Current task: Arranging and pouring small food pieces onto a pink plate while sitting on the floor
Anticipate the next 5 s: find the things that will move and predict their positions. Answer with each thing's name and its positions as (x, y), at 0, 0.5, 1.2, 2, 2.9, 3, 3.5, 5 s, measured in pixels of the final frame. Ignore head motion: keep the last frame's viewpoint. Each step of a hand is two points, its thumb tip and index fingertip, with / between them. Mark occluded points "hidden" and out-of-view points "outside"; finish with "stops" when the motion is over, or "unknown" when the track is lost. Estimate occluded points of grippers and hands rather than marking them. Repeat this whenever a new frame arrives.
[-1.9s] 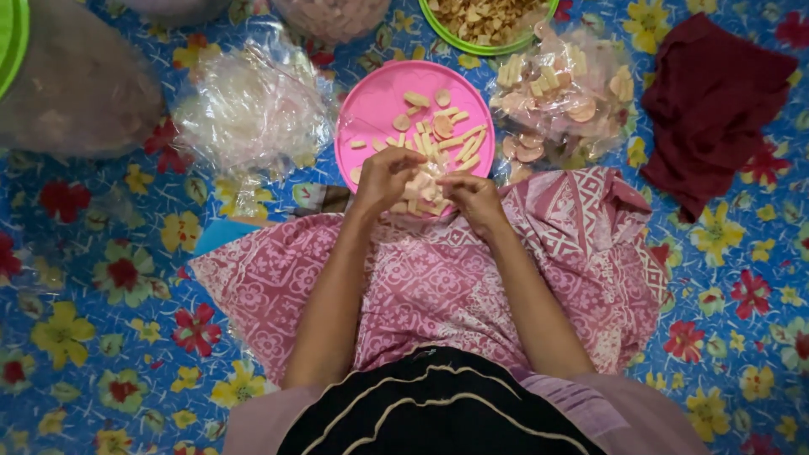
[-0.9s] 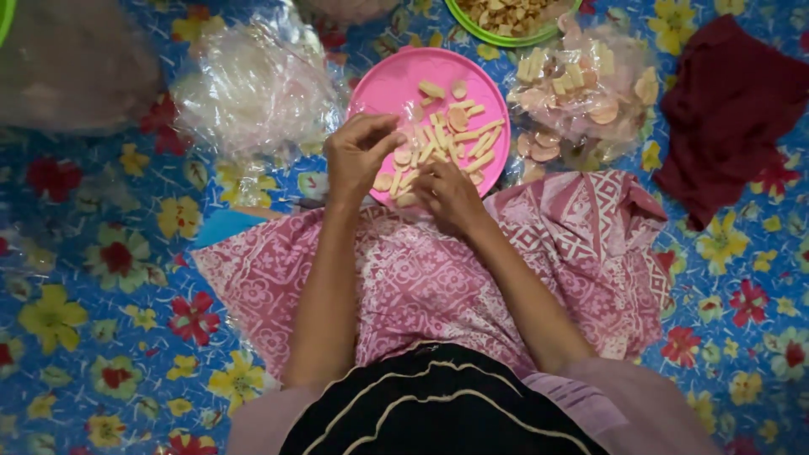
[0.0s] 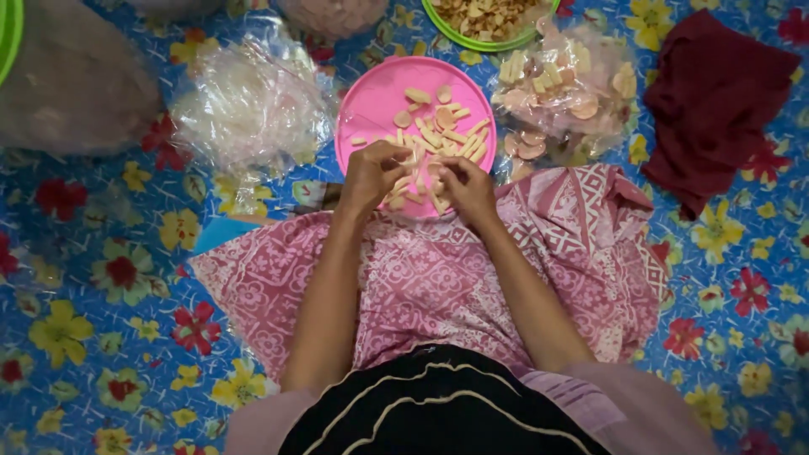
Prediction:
small clear plastic bag: (422, 169) (429, 179) (385, 137) (413, 147) (419, 162) (417, 159) (386, 138) (427, 175)
left hand: (410, 170)/(413, 149) (425, 180)/(430, 157) (380, 129)/(369, 105) (402, 148)/(398, 121) (420, 166)/(417, 136) (420, 162)/(414, 131) (383, 134)/(376, 108) (421, 174)/(423, 135)
right hand: (441, 171)/(439, 160) (437, 179)/(441, 167) (407, 148)/(401, 139) (430, 144)/(432, 133) (421, 158)/(432, 140) (421, 152)/(430, 138) (396, 173)/(396, 155) (437, 167)/(442, 156)

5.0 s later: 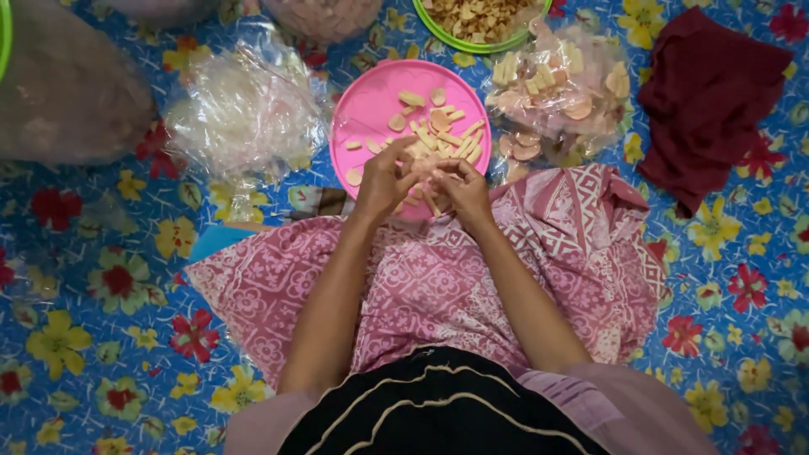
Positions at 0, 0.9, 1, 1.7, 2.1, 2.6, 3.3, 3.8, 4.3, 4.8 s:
small clear plastic bag: (423, 181) (418, 183) (418, 183) (417, 189) (420, 194) (424, 186) outside hidden hidden hidden
left hand: (417, 179)/(418, 141) (419, 168)/(417, 156) (416, 170)/(407, 147) (415, 167)/(414, 167) (423, 175)/(421, 168) (417, 169)/(418, 177) (398, 140)/(403, 131) (394, 147)/(398, 133) (236, 134)/(233, 125) (286, 140)/(261, 114)
right hand: (433, 172)/(439, 161) (431, 173)/(432, 155) (432, 171)/(431, 154) (425, 177)/(436, 158) (431, 178)/(435, 172) (432, 180)/(435, 176) (628, 5)/outside (518, 97)/(512, 86) (438, 183)/(432, 173) (438, 182)/(434, 173)

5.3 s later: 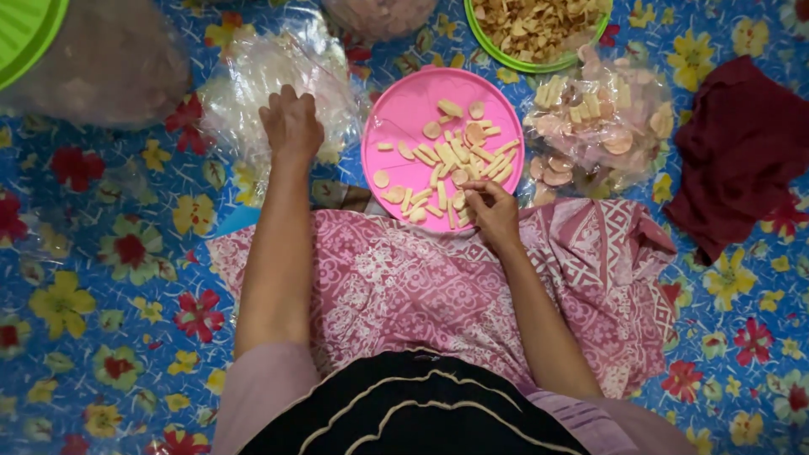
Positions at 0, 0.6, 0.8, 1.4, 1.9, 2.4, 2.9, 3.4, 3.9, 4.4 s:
small clear plastic bag: hidden (290, 77) (304, 83) (460, 187) (450, 187) (455, 183) (452, 183) (462, 183) stops
left hand: (305, 119)/(306, 107) (262, 82)/(265, 81) (302, 90)/(298, 90) (437, 181)/(448, 174) (433, 162)/(428, 138) (434, 180)/(421, 142) (432, 170)/(430, 162) (454, 188)/(456, 180) (470, 197)/(470, 194) (458, 186)/(455, 185)

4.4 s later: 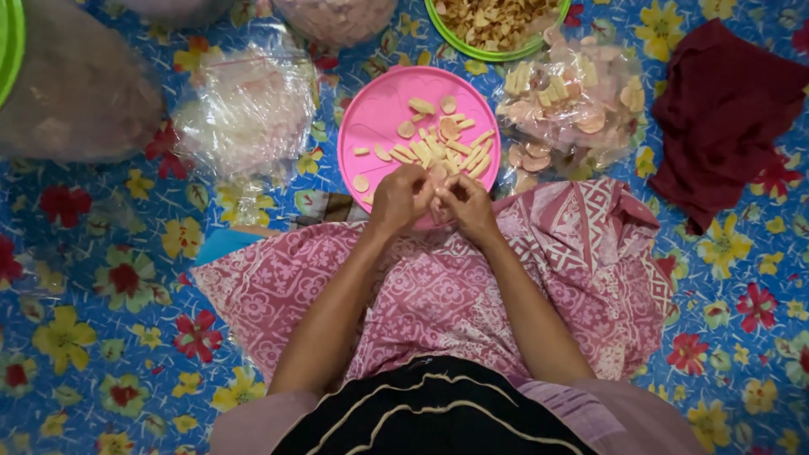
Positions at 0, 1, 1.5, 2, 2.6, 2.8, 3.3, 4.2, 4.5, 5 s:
small clear plastic bag: (436, 187) (429, 190) (435, 200) (423, 185) (425, 181) (427, 182) (429, 188) (418, 183) (416, 181) (430, 185)
left hand: (432, 184)/(429, 184) (409, 181)/(412, 155) (443, 212)/(440, 172) (417, 176)/(415, 155) (423, 180)/(420, 158) (419, 180)/(418, 158) (420, 190)/(424, 168) (417, 173)/(410, 153) (420, 177)/(415, 156) (424, 183)/(422, 162)
right hand: (435, 190)/(441, 189) (453, 200)/(442, 189) (447, 210)/(438, 193) (479, 182)/(473, 168) (455, 186)/(457, 177) (452, 180)/(453, 173) (452, 186)/(449, 178) (427, 201)/(426, 192) (424, 205)/(427, 196) (443, 186)/(443, 171)

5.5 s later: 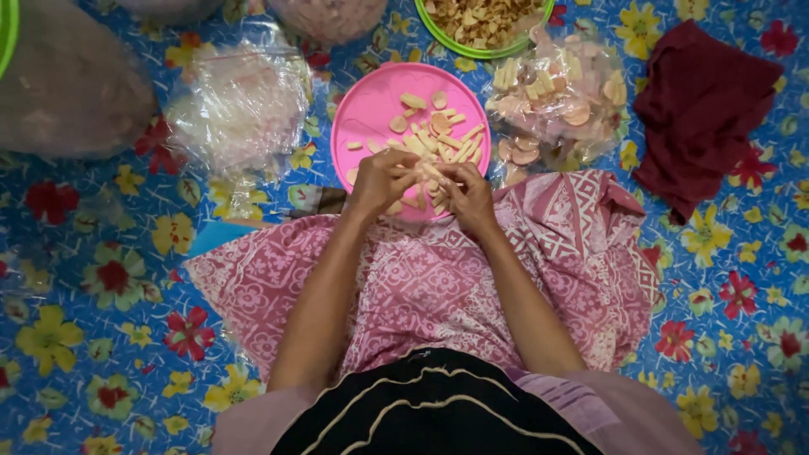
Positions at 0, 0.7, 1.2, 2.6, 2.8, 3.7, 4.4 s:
left hand: (421, 180)/(420, 159) (422, 177)/(417, 128) (420, 179)/(415, 125) (428, 170)/(424, 157) (422, 184)/(419, 147) (437, 176)/(434, 152) (419, 172)/(413, 144)
right hand: (441, 178)/(439, 164) (436, 179)/(434, 166) (439, 173)/(441, 160) (429, 185)/(435, 167) (435, 180)/(441, 168) (442, 174)/(449, 158) (425, 205)/(429, 197)

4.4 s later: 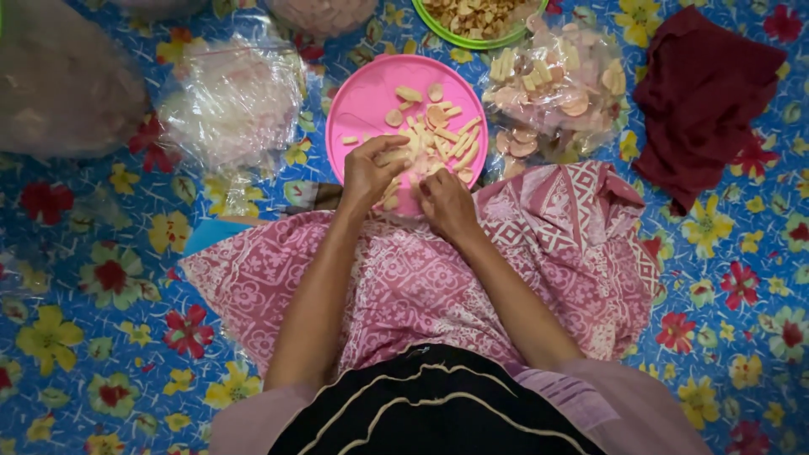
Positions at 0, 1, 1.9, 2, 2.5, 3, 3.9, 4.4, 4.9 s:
left hand: (415, 164)/(408, 136) (410, 162)/(406, 132) (418, 175)/(416, 140) (418, 171)/(413, 146) (423, 174)/(420, 163) (423, 164)/(420, 160) (409, 170)/(410, 153) (419, 169)/(416, 157) (416, 163)/(416, 157)
right hand: (422, 198)/(425, 190) (434, 166)/(434, 156) (436, 167)/(435, 159) (439, 163)/(436, 155) (432, 165)/(443, 150) (421, 176)/(436, 148) (444, 161)/(455, 142) (429, 173)/(438, 147) (426, 170)/(428, 160)

